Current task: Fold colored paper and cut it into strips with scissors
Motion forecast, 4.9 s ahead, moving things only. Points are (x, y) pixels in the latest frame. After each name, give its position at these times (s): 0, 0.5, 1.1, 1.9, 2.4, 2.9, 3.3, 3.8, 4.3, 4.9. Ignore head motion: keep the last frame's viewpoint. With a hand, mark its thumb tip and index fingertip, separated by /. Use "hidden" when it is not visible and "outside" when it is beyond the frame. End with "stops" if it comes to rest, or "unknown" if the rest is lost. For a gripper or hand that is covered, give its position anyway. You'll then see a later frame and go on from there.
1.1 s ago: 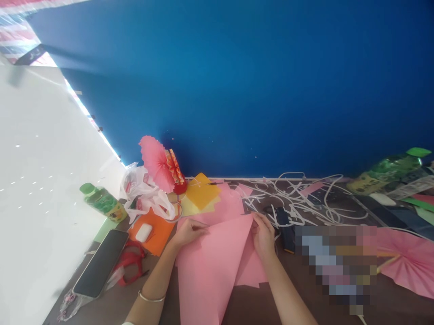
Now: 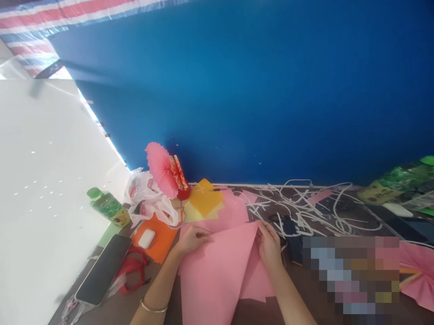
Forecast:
pink paper sheet: (215, 274) (218, 254) (219, 260) (226, 264) (224, 264) (222, 268) (220, 266) (227, 264) (227, 233) (228, 239)
left hand: (213, 239)/(216, 238) (205, 222)/(206, 219) (201, 222)/(203, 219) (201, 241)/(205, 233) (199, 238)/(202, 229) (199, 238)/(198, 225) (190, 237)/(197, 235) (198, 252)/(202, 242) (196, 242)/(196, 243) (202, 240)/(201, 227)
right hand: (258, 222)/(258, 222) (241, 236)/(246, 220) (244, 242)/(239, 234) (261, 254)/(257, 246) (271, 253)/(270, 239) (253, 264)/(251, 242) (252, 263)/(248, 254) (261, 261)/(256, 250) (252, 258)/(247, 245) (257, 253)/(262, 242)

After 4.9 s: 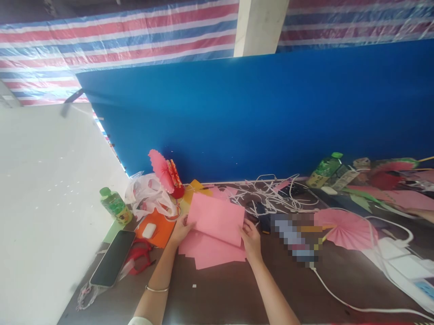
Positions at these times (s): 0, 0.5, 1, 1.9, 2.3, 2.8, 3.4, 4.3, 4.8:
pink paper sheet: (216, 219) (217, 219) (217, 220) (217, 221) (214, 233) stops
left hand: (196, 222)/(195, 214) (196, 218)/(195, 219) (194, 218)/(193, 221) (195, 219)/(193, 223) (189, 216)/(190, 213) stops
right hand: (237, 226)/(241, 219) (237, 226)/(239, 222) (237, 226)/(238, 221) (237, 226)/(238, 222) (234, 229)/(234, 226) stops

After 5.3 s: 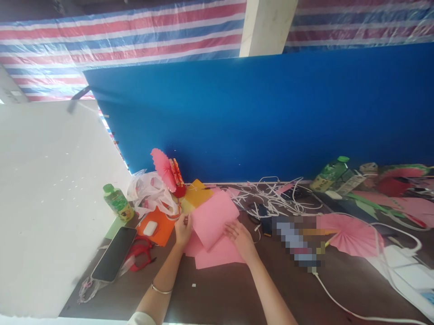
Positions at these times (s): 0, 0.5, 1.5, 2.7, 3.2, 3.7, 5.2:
pink paper sheet: (214, 218) (222, 215) (221, 226) (217, 235) (218, 244) (216, 246) (215, 251)
left hand: (191, 215)/(192, 217) (194, 215)/(195, 219) (205, 221)/(204, 225) (200, 218)/(203, 224) (202, 221)/(204, 225) (202, 219)/(204, 223) (203, 221)/(205, 226)
right hand: (240, 221)/(233, 221) (230, 229)/(229, 222) (232, 225)/(234, 220) (233, 225)/(234, 228) (237, 224)/(237, 226) (238, 224)/(236, 222) (241, 224)/(239, 224)

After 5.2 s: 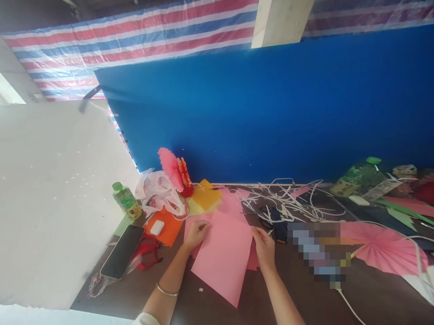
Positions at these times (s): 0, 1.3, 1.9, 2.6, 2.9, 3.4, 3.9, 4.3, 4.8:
pink paper sheet: (224, 255) (221, 236) (225, 223) (225, 220) (221, 220) stops
left hand: (211, 224)/(213, 229) (202, 216)/(204, 218) (207, 217)/(206, 227) (208, 217)/(204, 228) (204, 217)/(204, 227) (202, 217)/(204, 226) (201, 217)/(204, 226) (203, 217)/(203, 227) (205, 218)/(206, 229)
right hand: (252, 228)/(250, 229) (237, 232)/(235, 239) (244, 231)/(241, 236) (243, 231)/(241, 236) (240, 234)/(237, 236) (239, 234)/(236, 236) (239, 234)/(236, 234) (241, 233)/(237, 235) (243, 234)/(239, 237)

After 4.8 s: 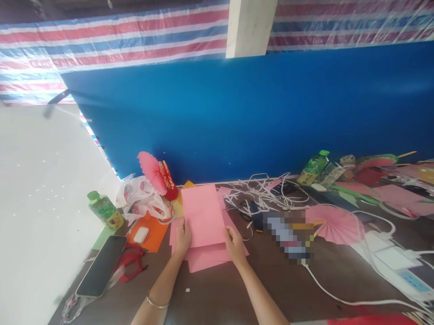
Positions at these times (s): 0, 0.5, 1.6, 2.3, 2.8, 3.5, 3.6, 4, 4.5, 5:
pink paper sheet: (203, 216) (203, 215) (209, 211) (214, 218) (217, 219) (216, 223) (218, 224) (220, 227) (222, 231) (221, 241)
left hand: (189, 218)/(190, 228) (188, 217)/(188, 227) (197, 221)/(198, 227) (196, 223)/(199, 226) (198, 226)/(200, 220) (194, 226)/(198, 222) (195, 226)/(198, 222) (197, 226)/(202, 224) (197, 227)/(205, 229) (197, 228)/(200, 232)
right hand: (225, 228)/(222, 231) (223, 227)/(221, 231) (230, 223)/(225, 226) (230, 224)/(227, 226) (233, 224)/(230, 225) (234, 222)/(232, 222) (236, 222)/(234, 222) (241, 220)/(239, 222) (250, 221)/(247, 219) (247, 221)/(246, 219)

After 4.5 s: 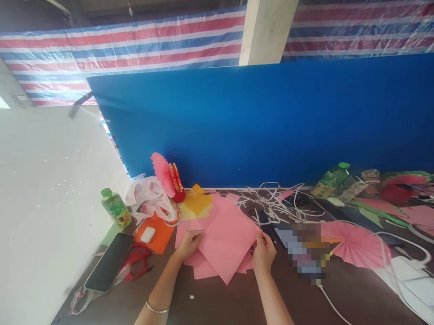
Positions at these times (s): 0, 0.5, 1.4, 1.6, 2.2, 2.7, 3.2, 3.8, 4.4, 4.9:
pink paper sheet: (229, 240) (227, 250) (220, 264) (220, 264) (216, 259) (213, 248) (212, 241) (206, 231) (200, 228) (206, 235)
left hand: (204, 233)/(211, 236) (204, 234)/(206, 239) (203, 233)/(205, 238) (203, 232)/(204, 238) (200, 228)/(202, 234) (195, 224)/(198, 226) (191, 223)/(194, 224) (184, 222)/(185, 220) (179, 221)/(180, 219) (185, 220)/(188, 221)
right hand: (259, 232)/(256, 230) (256, 232)/(255, 230) (243, 231)/(240, 230) (242, 231)/(239, 230) (236, 233)/(233, 234) (230, 234)/(229, 241) (227, 235)/(230, 246) (225, 236)/(228, 247) (226, 236)/(223, 239) (230, 234)/(226, 238)

